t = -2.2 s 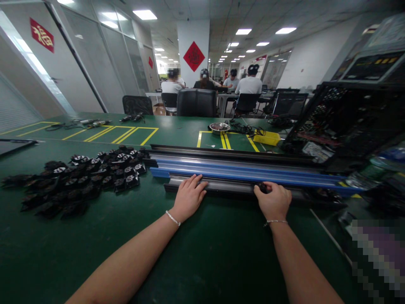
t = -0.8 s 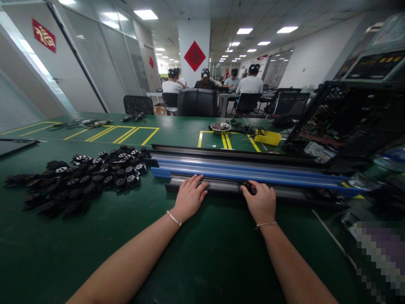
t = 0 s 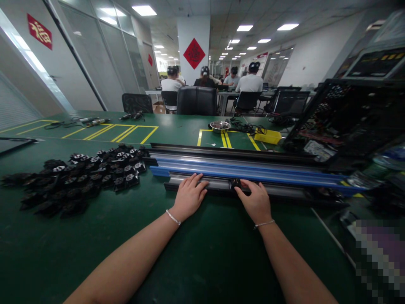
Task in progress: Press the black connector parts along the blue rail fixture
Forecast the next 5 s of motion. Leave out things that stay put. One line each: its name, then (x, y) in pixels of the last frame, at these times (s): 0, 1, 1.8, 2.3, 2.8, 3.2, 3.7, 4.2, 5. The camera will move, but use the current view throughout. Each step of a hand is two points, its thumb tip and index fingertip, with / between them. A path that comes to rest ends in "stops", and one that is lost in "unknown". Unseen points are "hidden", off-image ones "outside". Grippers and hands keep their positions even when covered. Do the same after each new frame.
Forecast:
black plastic connector part: (237, 183) (228, 184) (221, 184) (215, 182) (215, 182) (212, 181) (208, 181) (204, 179) (194, 178)
left hand: (206, 190)/(209, 183) (205, 190)/(208, 183) (209, 196)/(215, 180) (215, 201)/(223, 183) (219, 199)/(222, 182) (217, 198)/(220, 182) (213, 197)/(214, 181) (210, 197)/(210, 180) (200, 187)/(200, 180)
right hand: (237, 186)/(240, 182) (231, 192)/(232, 183) (227, 195)/(226, 182) (227, 196)/(221, 181) (230, 195)/(226, 184) (230, 195)/(226, 186) (230, 195)/(227, 189) (230, 195)/(228, 192) (231, 195)/(231, 194)

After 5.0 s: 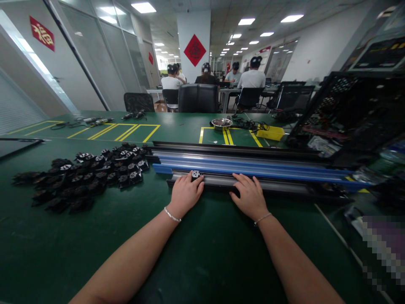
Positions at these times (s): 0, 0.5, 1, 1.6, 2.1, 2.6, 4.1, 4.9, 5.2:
black plastic connector part: (196, 175) (184, 173) (179, 173) (171, 172) (165, 171) (130, 168) hidden hidden hidden
black plastic connector part: (327, 189) (327, 189) (327, 189) (327, 189) (327, 189) (327, 189) (324, 189) (314, 188) (308, 187)
left hand: (202, 183)/(202, 176) (190, 181)/(191, 175) (184, 180)/(185, 175) (176, 178)/(178, 174) (168, 177)/(170, 174) (135, 170)/(136, 169) unknown
right hand: (233, 191)/(232, 190) (232, 191)/(232, 190) (232, 191)/(232, 190) (232, 191)/(233, 190) (232, 191)/(232, 190) (232, 191)/(232, 190) (313, 188)/(325, 185) (304, 185)/(315, 183) (299, 185)/(308, 183)

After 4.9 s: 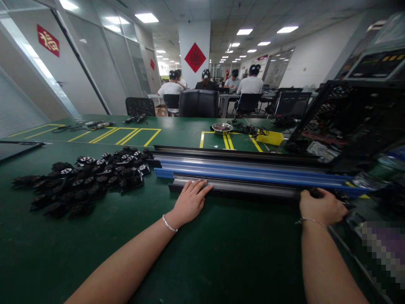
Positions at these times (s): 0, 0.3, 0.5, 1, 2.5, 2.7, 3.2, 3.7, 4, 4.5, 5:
black plastic connector part: (315, 193) (309, 193) (305, 191) (292, 191) (268, 188) (264, 187) (259, 186) (253, 186) (250, 186) (242, 184) (237, 184)
right hand: (305, 191)/(316, 189) (300, 190)/(309, 188) (295, 190)/(303, 188) (285, 188)/(291, 188) (262, 186)/(267, 183) (258, 186)/(263, 182) (254, 185)/(259, 182) (248, 184)/(253, 182) (245, 184)/(251, 183) (241, 185)/(245, 184) (239, 187)/(242, 184)

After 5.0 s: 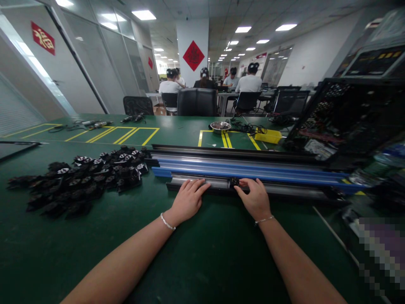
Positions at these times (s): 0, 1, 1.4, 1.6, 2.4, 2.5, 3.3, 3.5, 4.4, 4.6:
black plastic connector part: (234, 182) (223, 183) (220, 181) (220, 181) (213, 180) (212, 180) (204, 178) (201, 178) (195, 178) (193, 177)
left hand: (201, 196)/(210, 184) (210, 202)/(217, 187) (228, 201)/(230, 181) (229, 199)/(228, 182) (219, 194)/(220, 181) (219, 193)/(219, 181) (210, 186)/(211, 180) (208, 186)/(209, 180) (201, 184)/(202, 180) (200, 184)/(201, 180)
right hand: (237, 185)/(239, 182) (236, 189)/(227, 184) (235, 192)/(229, 180) (234, 194)/(231, 183) (233, 195)/(233, 193) stops

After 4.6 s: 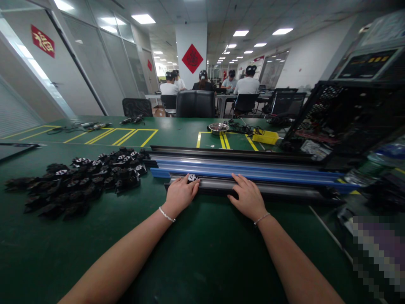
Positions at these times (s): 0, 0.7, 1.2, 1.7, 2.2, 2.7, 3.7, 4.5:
black plastic connector part: (191, 177) (184, 177) (180, 176) (175, 176) (172, 176) (166, 175) (122, 162) hidden
left hand: (198, 185)/(199, 180) (191, 184)/(192, 179) (185, 183)/(187, 179) (180, 183)/(182, 178) (177, 182)/(178, 178) (172, 182)/(173, 178) (132, 165)/(130, 162) (205, 190)/(208, 180)

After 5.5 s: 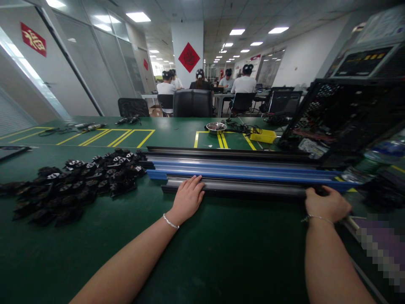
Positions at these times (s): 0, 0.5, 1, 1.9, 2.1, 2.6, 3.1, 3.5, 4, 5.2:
black plastic connector part: (320, 191) (315, 189) (311, 189) (304, 188) (303, 188) (300, 187) (294, 187) (289, 187) (282, 186) (275, 186)

